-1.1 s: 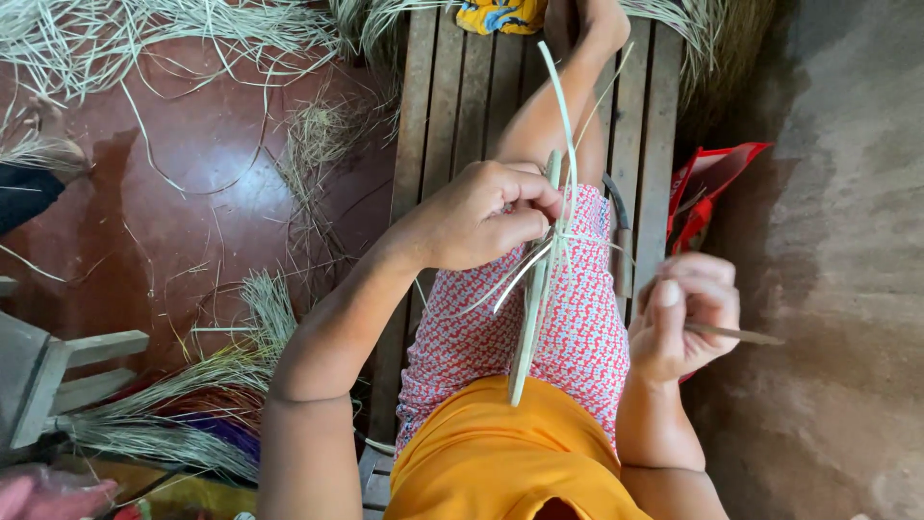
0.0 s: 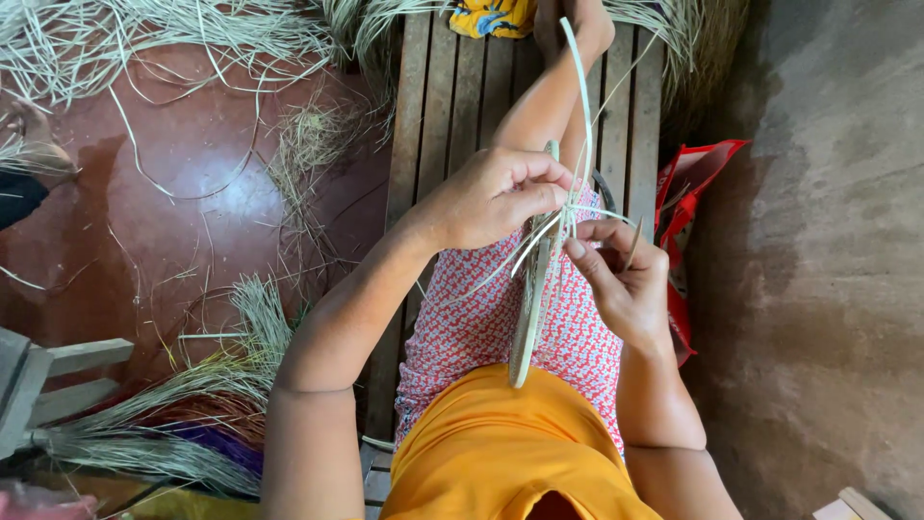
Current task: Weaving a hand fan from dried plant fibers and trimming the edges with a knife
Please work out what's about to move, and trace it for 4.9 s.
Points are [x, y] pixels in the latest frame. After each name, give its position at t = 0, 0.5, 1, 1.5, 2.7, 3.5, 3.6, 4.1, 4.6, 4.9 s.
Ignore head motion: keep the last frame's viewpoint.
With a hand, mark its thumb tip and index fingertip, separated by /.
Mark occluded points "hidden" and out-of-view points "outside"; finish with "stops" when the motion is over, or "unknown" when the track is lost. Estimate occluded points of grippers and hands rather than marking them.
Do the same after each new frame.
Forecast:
woven fiber hand fan: [536, 274] [542, 291] [546, 290] [541, 294] [494, 255] [485, 240] [490, 236] [501, 224] [497, 224] [481, 234]
thin wooden weaving pick: [632, 246] [693, 229] [711, 245] [682, 279] [620, 214] [663, 216] [654, 222] [651, 192] stops
left hand: [569, 197]/[575, 199] [590, 227]/[578, 207] [601, 258]/[593, 218] [595, 243]/[576, 217] [459, 147]/[457, 161] [416, 174]/[421, 177] [418, 180]/[423, 184] [420, 183]/[424, 185] [419, 178]/[421, 179] [408, 173]/[408, 175]
right hand: [569, 242]/[571, 236] [606, 243]/[600, 238] [618, 267]/[609, 243] [596, 296]/[589, 275] [617, 229]/[597, 217] [661, 223]/[662, 222] [649, 230]/[652, 228] [648, 202]/[655, 201] [636, 209]/[648, 213] [616, 228]/[633, 220]

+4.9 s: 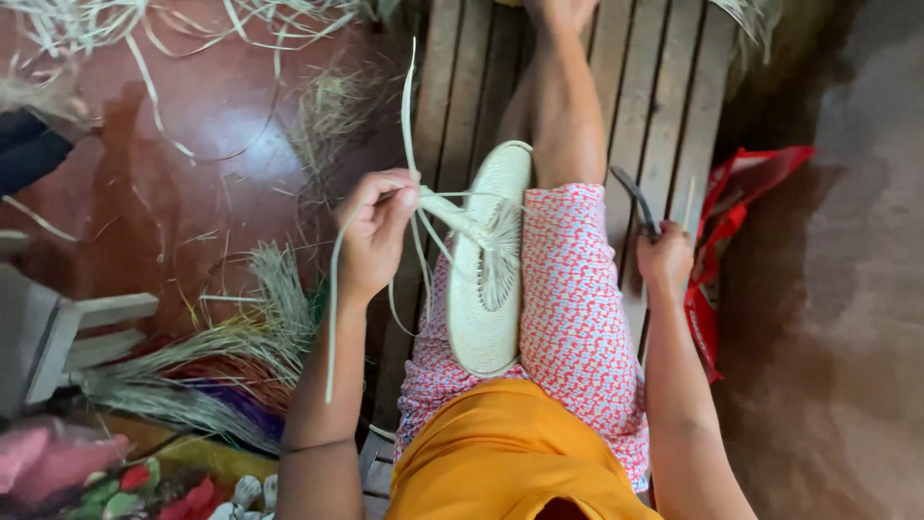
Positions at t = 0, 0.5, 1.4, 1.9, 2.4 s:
woven fiber hand fan: [487, 260] [459, 279] [455, 296] [458, 295] [476, 280]
curved knife with wooden handle: [648, 224] [656, 209] [517, 128] [522, 116] [524, 113]
left hand: [410, 189]/[411, 189] [351, 171]/[357, 170] [364, 210]/[373, 207] [368, 220]/[378, 220] [369, 254]/[374, 255]
right hand: [643, 234]/[662, 227] [643, 222]/[634, 212] [451, 203]/[435, 176] [450, 204]/[435, 174] [448, 196]/[438, 176]

